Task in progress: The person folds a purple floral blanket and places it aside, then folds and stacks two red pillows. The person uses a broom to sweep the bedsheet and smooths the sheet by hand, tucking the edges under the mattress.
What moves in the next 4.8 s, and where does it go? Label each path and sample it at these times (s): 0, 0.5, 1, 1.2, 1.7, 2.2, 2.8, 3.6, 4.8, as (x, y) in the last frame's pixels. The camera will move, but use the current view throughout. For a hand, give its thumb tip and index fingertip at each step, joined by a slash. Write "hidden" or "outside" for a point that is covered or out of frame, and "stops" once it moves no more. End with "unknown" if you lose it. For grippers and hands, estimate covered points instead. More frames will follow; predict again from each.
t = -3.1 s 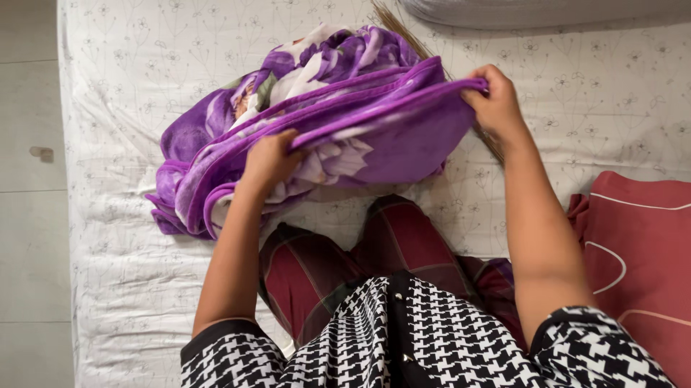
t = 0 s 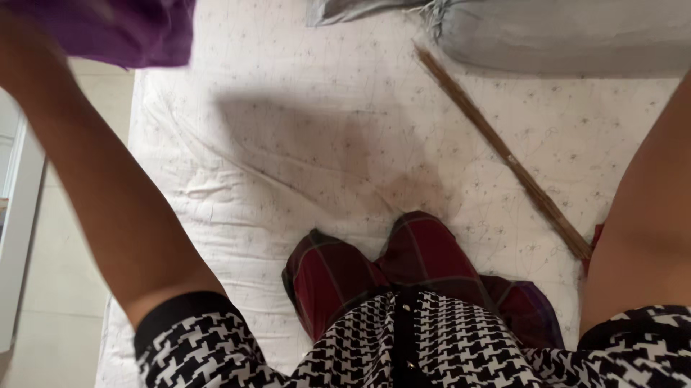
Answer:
purple floral blanket: (113, 30) (299, 138) (291, 109) (287, 107) (281, 100) (279, 94) (276, 94) (288, 114) (281, 95)
left hand: (4, 34)/(10, 14) (206, 229)/(201, 234) (226, 156)/(202, 147) (302, 133)/(283, 121) (361, 127)/(350, 106) (362, 129)/(351, 109) (335, 151)/(316, 132) (282, 216)/(274, 199) (322, 135)/(336, 112)

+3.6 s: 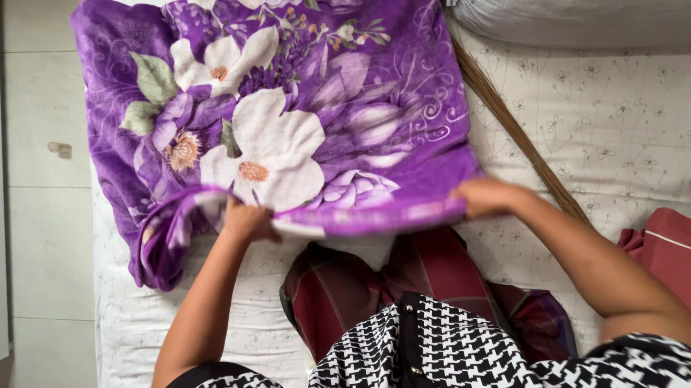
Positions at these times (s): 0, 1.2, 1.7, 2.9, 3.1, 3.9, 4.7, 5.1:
purple floral blanket: (275, 124) (265, 95) (268, 97) (341, 153) (337, 153) (395, 145) stops
stick broom: (520, 138) (534, 165) (614, 96) (606, 233) stops
left hand: (277, 239)/(267, 217) (316, 138)/(333, 112) (312, 146)/(280, 142) (347, 147)/(302, 103) (322, 113)/(304, 108) (374, 188)/(341, 131) (310, 141)/(318, 88) (229, 168)/(217, 136)
right hand: (468, 210)/(454, 207) (486, 107)/(496, 103) (552, 39)/(577, 32) (508, 107)/(541, 106) (503, 111)/(514, 106) (569, 113)/(632, 90) (354, 143)/(352, 119) (354, 119)/(368, 85)

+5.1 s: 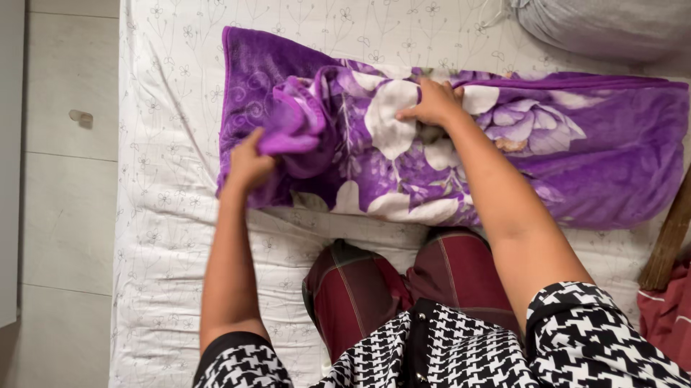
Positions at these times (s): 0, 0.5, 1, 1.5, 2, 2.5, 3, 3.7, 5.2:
purple floral blanket: (443, 145) (436, 145) (420, 151) (420, 151) (416, 152) (414, 149) (416, 145) (431, 156) (504, 152)
left hand: (270, 154)/(260, 120) (254, 167)/(234, 146) (244, 144)/(207, 136) (243, 118)/(209, 107) (225, 116)/(182, 110) (261, 114)/(283, 86) (248, 136)/(189, 123) (272, 186)/(259, 138) (450, 250)/(456, 175)
right hand: (404, 115)/(421, 80) (398, 97)/(418, 69) (379, 109)/(392, 83) (363, 116)/(364, 97) (327, 124)/(329, 100) (344, 126)/(336, 107) (362, 108)/(381, 71) (365, 134)/(363, 121) (472, 222)/(462, 198)

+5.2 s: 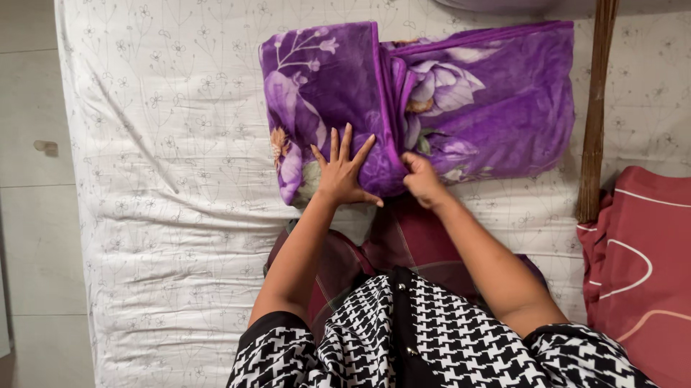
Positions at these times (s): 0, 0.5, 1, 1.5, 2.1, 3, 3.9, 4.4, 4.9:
purple floral blanket: (410, 108) (414, 110) (369, 111) (341, 113) (336, 117) (353, 35) (237, 0) outside outside
left hand: (379, 207)/(372, 136) (387, 183)/(395, 148) (375, 161)/(376, 140) (307, 130)/(272, 91) (293, 111)/(285, 123) (261, 96)/(274, 95) (118, 22)/(141, 14) outside outside
right hand: (404, 182)/(393, 161) (516, 159)/(514, 163) (389, 168)/(386, 153) (322, 218)/(310, 182) (314, 160)/(325, 114) (402, 94)/(419, 67) outside outside outside

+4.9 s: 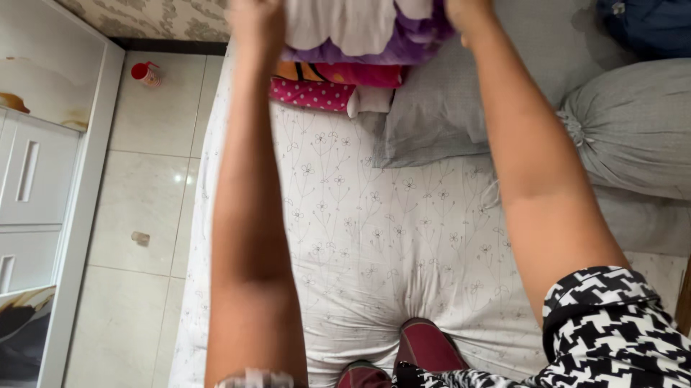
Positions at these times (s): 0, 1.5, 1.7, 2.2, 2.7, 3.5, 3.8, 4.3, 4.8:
purple floral blanket: (362, 27) (299, 75) hidden hidden hidden hidden hidden hidden hidden
stick broom: (686, 296) (686, 296) (686, 296) (666, 317) (606, 383) (483, 336) (302, 385) (268, 339) (278, 371)
left hand: outside (431, 323)/(426, 301) (447, 351)/(443, 324) (456, 375)/(445, 339) (433, 354)/(427, 338) (342, 358)/(322, 354) (313, 371)/(310, 369) (264, 346)/(260, 343) (255, 354)/(244, 344)
right hand: outside (451, 322)/(450, 313) (490, 348)/(493, 334) (645, 379)/outside outside (478, 381)/(489, 359) outside (311, 370)/(307, 342) (314, 382)/(296, 362)

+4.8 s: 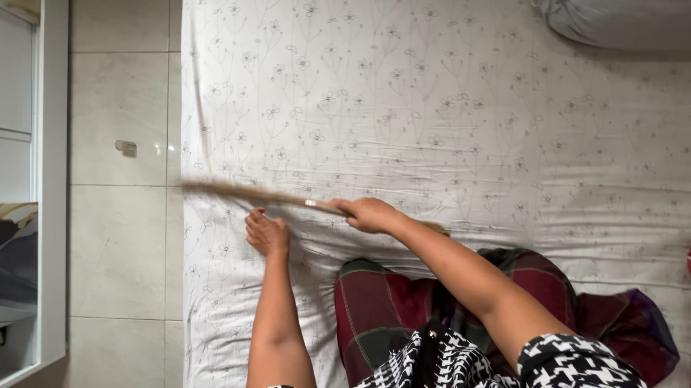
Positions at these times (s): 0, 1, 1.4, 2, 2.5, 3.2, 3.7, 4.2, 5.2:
stick broom: (308, 203) (579, 252) (635, 299) (690, 281) stops
red pillow with curved lines: (688, 259) (688, 259) (688, 259) (688, 259) outside (686, 311) (658, 276) (498, 103) (373, 9)
left hand: (275, 219)/(262, 210) (571, 258)/(550, 231) (634, 288)/(620, 261) outside/(683, 291) outside (602, 255)/(592, 253) (569, 229)/(584, 230) (349, 133)/(356, 115) (370, 74)/(371, 85)
right hand: (348, 219)/(326, 200) (598, 291)/(593, 264) (644, 333)/(645, 303) outside outside outside outside (690, 88)/outside (503, 42)/(516, 17)

